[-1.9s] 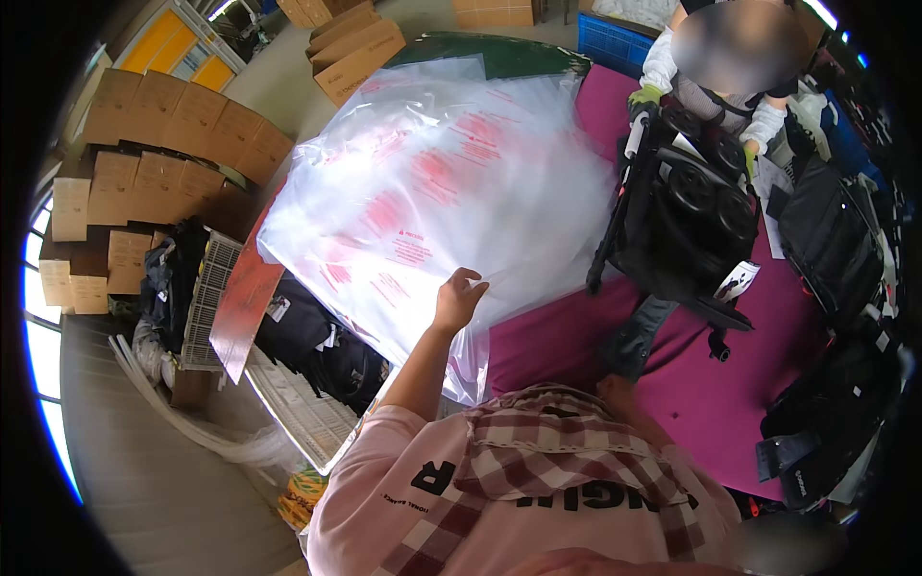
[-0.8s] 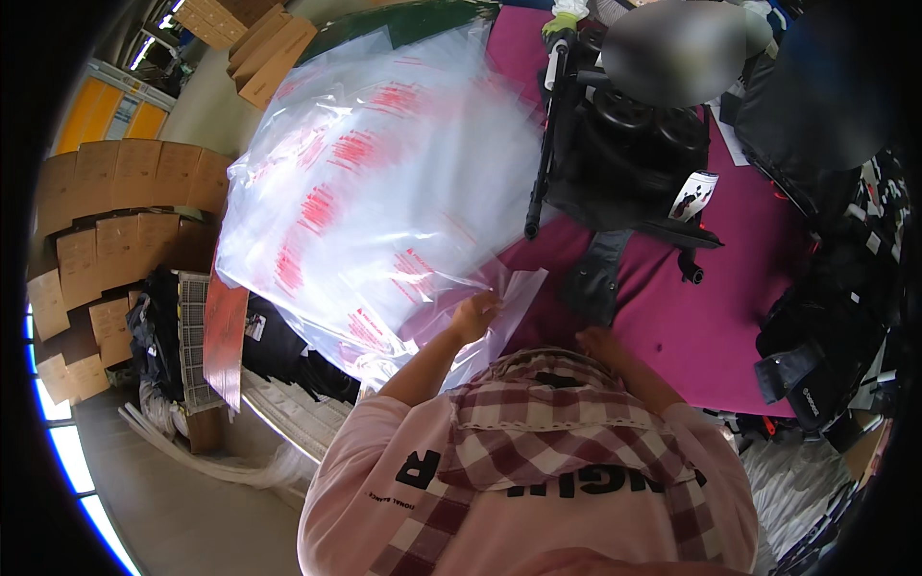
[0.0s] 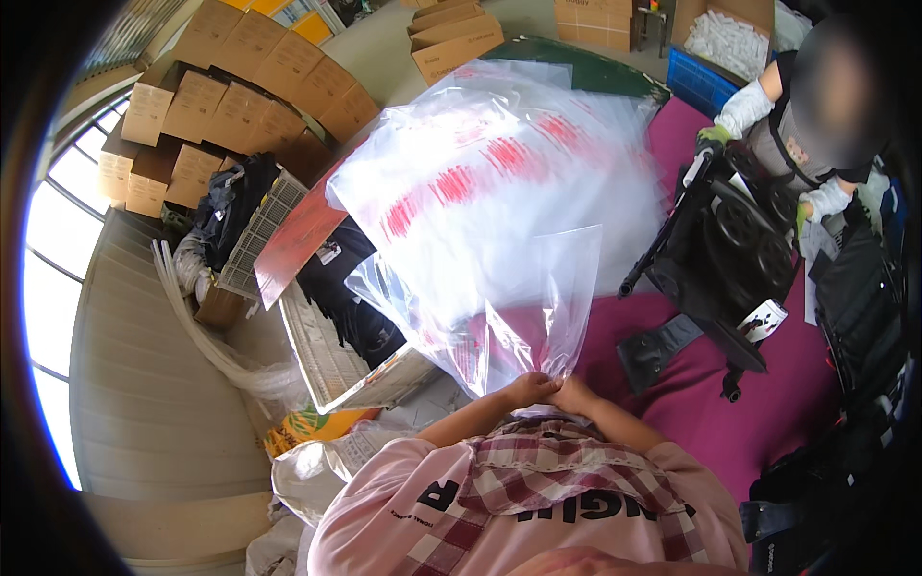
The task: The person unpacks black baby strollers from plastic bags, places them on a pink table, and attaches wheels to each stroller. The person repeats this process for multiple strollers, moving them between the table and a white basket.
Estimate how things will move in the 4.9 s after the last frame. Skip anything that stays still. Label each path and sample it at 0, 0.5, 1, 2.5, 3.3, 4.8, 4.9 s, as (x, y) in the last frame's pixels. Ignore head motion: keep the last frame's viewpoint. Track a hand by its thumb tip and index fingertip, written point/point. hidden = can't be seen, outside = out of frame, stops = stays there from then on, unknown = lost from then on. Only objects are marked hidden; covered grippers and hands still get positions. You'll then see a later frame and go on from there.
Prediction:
clear plastic bag with red print: (483, 281) (451, 281) (439, 292) (203, 361) (515, 253) (712, 276) (706, 271)
left hand: (561, 383)/(551, 393) (548, 372)/(541, 381) (519, 386)/(518, 372) (187, 461)/(162, 467) (527, 242)/(532, 192) (732, 159)/(728, 152) (735, 163)/(728, 148)
right hand: (537, 397)/(542, 389) (525, 386)/(542, 383) (519, 386)/(542, 392) (173, 345)/(141, 309) (529, 374)/(542, 369) (687, 358)/(687, 353) (709, 326)/(710, 328)

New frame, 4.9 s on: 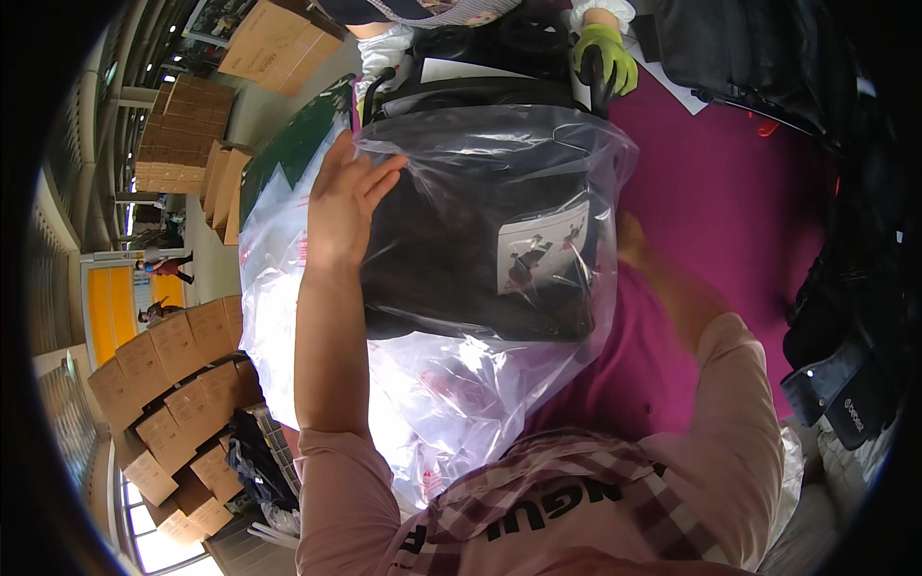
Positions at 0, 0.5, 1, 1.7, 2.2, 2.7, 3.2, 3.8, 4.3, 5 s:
clear plastic bag with red print: (483, 274) (470, 255) stops
folded black stroller: (862, 310) (862, 310) (862, 310) (862, 310) (869, 258) (853, 279) (836, 313) (835, 296) (842, 332) (856, 312)
left hand: (359, 161)/(354, 137) (430, 387)/(440, 348) (579, 440)/(597, 417) (529, 377)/(523, 379) (566, 387)/(562, 390) (577, 377)/(577, 375) (595, 350)/(596, 349) (747, 270)/(727, 267) (755, 329)/(746, 335) (738, 351)/(737, 362)
right hand: (596, 231)/(602, 226) (639, 283)/(635, 282) (628, 415)/(633, 410) (825, 399)/(834, 396) unknown

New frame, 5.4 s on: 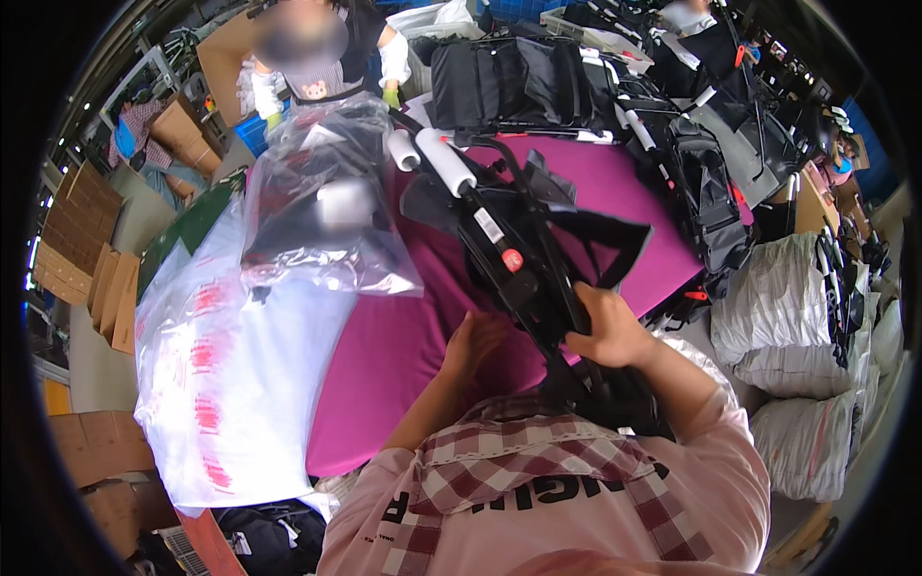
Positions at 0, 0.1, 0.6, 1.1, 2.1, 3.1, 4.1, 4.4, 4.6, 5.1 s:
folded black stroller: (540, 266) (529, 274) (508, 299) (509, 296) (458, 286) (458, 273) (421, 255) (416, 274) (411, 263) (411, 263)
left hand: (475, 313)/(495, 315) (465, 316)/(497, 314) (444, 339)/(465, 338) (439, 336)/(456, 342) (420, 394)/(414, 394) (432, 407)/(418, 372) (376, 352)/(352, 338) (385, 403)/(366, 397) (405, 480)/(396, 483) (380, 511)/(385, 513)
right hand: (573, 340)/(583, 313) (542, 339)/(552, 306) (574, 288)/(584, 277) (626, 320)/(608, 330) (559, 345)/(551, 363) (575, 344)/(570, 306) (510, 323)/(514, 298) (445, 321)/(436, 299) (363, 381)/(348, 372) (293, 489)/(281, 487)

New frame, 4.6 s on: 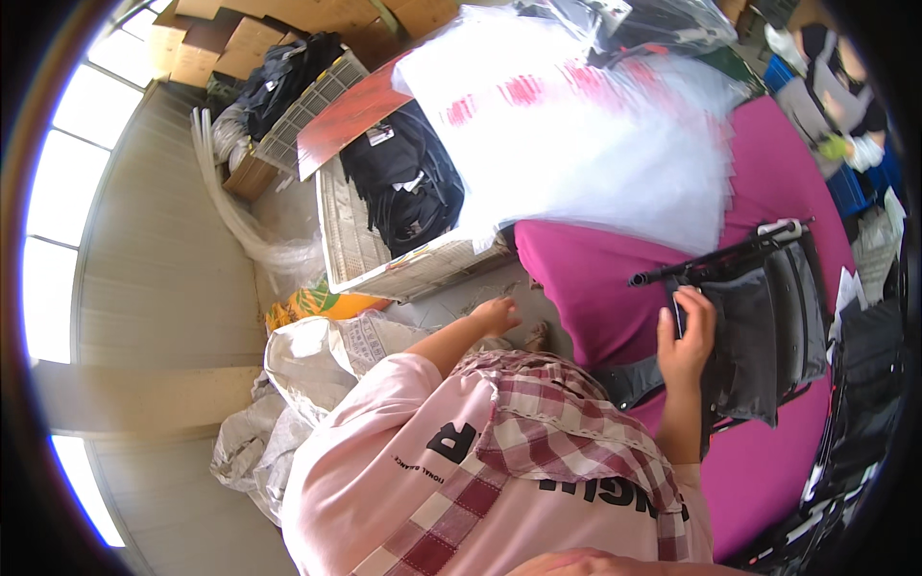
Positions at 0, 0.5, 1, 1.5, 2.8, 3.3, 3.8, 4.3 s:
black stroller canopy with tag: hidden (438, 230) (438, 230) (442, 216) (420, 201) (439, 250) (420, 215) (506, 27)
left hand: (522, 323)/(515, 310) (471, 286)/(468, 290) (442, 259)/(440, 262) (459, 191)/(437, 196) (423, 237)/(425, 239) (452, 308)/(438, 302) (439, 224)/(441, 243) (442, 183)/(430, 172)
right hand: (668, 314)/(679, 299) (505, 214)/(504, 200) (477, 170)/(468, 152) (486, 168)/(475, 158) (472, 153)/(463, 141) (503, 292)/(501, 283) (559, 311)/(562, 303) (638, 199)/(621, 190)

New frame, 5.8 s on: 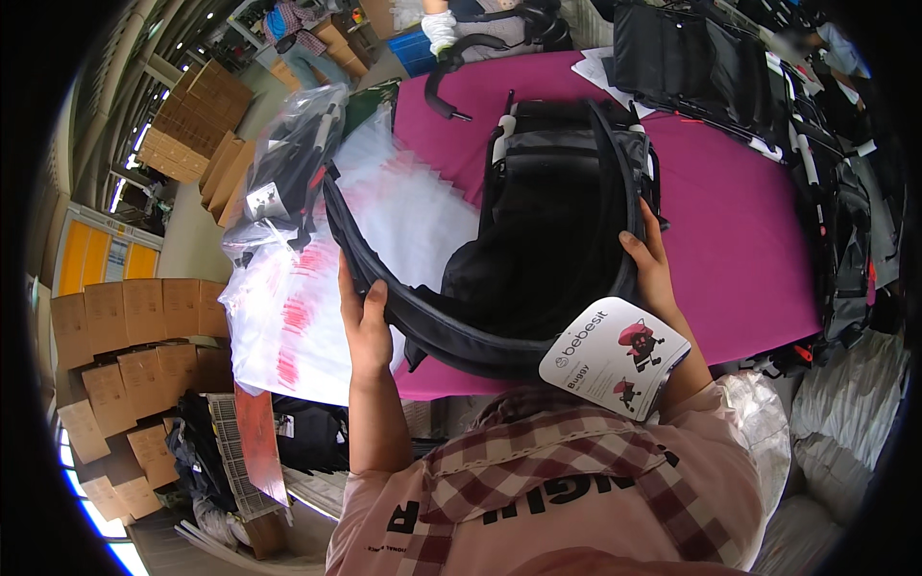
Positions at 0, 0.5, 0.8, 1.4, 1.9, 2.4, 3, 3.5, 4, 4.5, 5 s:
folded black stroller: (565, 180) (565, 180) (565, 180) (565, 180) (569, 210) (541, 175) (524, 163) stops
black stroller canopy with tag: (504, 302) (563, 311) (567, 256) (551, 260) (556, 256) (517, 206) (507, 195) stops
left hand: (383, 284)/(358, 252) (519, 242)/(518, 221) (516, 211)/(516, 200) (552, 218)/(544, 195) (535, 222)/(522, 198) (529, 232)/(526, 206) (587, 380)/(607, 350) (586, 377)/(602, 332) (587, 388)/(604, 343) (594, 396)/(609, 349) (599, 400)/(617, 354)
right hand: (626, 235)/(639, 202) (673, 321)/(657, 305) (669, 237)/(636, 243) (611, 230)/(606, 218) (683, 329)/(693, 313) (623, 380)/(636, 362) (688, 467)/(693, 470) (669, 459)/(675, 463) (690, 445)/(689, 458) (648, 442)/(651, 430) (646, 448)/(647, 449)

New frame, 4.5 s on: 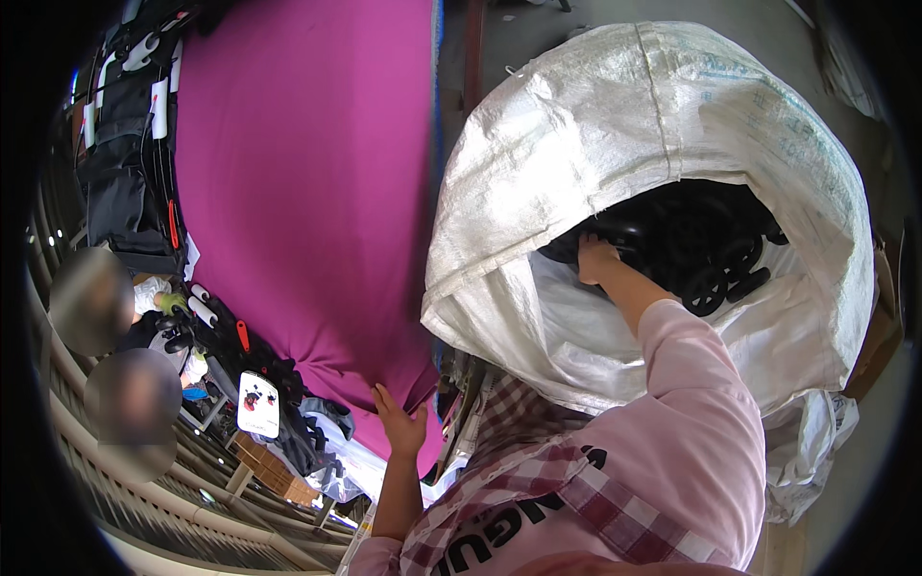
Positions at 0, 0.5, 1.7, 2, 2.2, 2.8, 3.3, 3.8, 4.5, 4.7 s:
folded black stroller: (245, 374) (245, 374) (245, 374) (245, 374) (245, 374) (245, 374) (245, 374) (245, 374) (265, 400) (262, 393)
black double stroller wheel: hidden hidden (358, 470) (262, 468) (231, 414) (262, 387) (243, 408) (243, 408) (243, 408) hidden
black double stroller wheel: (612, 238) (604, 253) (294, 461) (205, 427) (198, 381) (243, 365) (225, 372) (229, 346) (224, 380) hidden
left hand: (423, 407)/(378, 385) (430, 403)/(384, 379) (349, 476)/(338, 461) (267, 484)/(266, 472) (241, 433)/(239, 418) (263, 396)/(273, 396) (286, 437)/(271, 439) (321, 428)/(310, 424) (332, 429)/(319, 425) (329, 427)/(318, 424)
right hand: (585, 263)/(580, 239) (590, 276)/(603, 258) (294, 458)/(289, 445) (206, 429)/(203, 422) (202, 382)/(204, 380) (237, 368)/(231, 338) (245, 370)/(224, 370) (239, 345)/(232, 340) (335, 404)/(305, 402) (311, 380)/(290, 381)

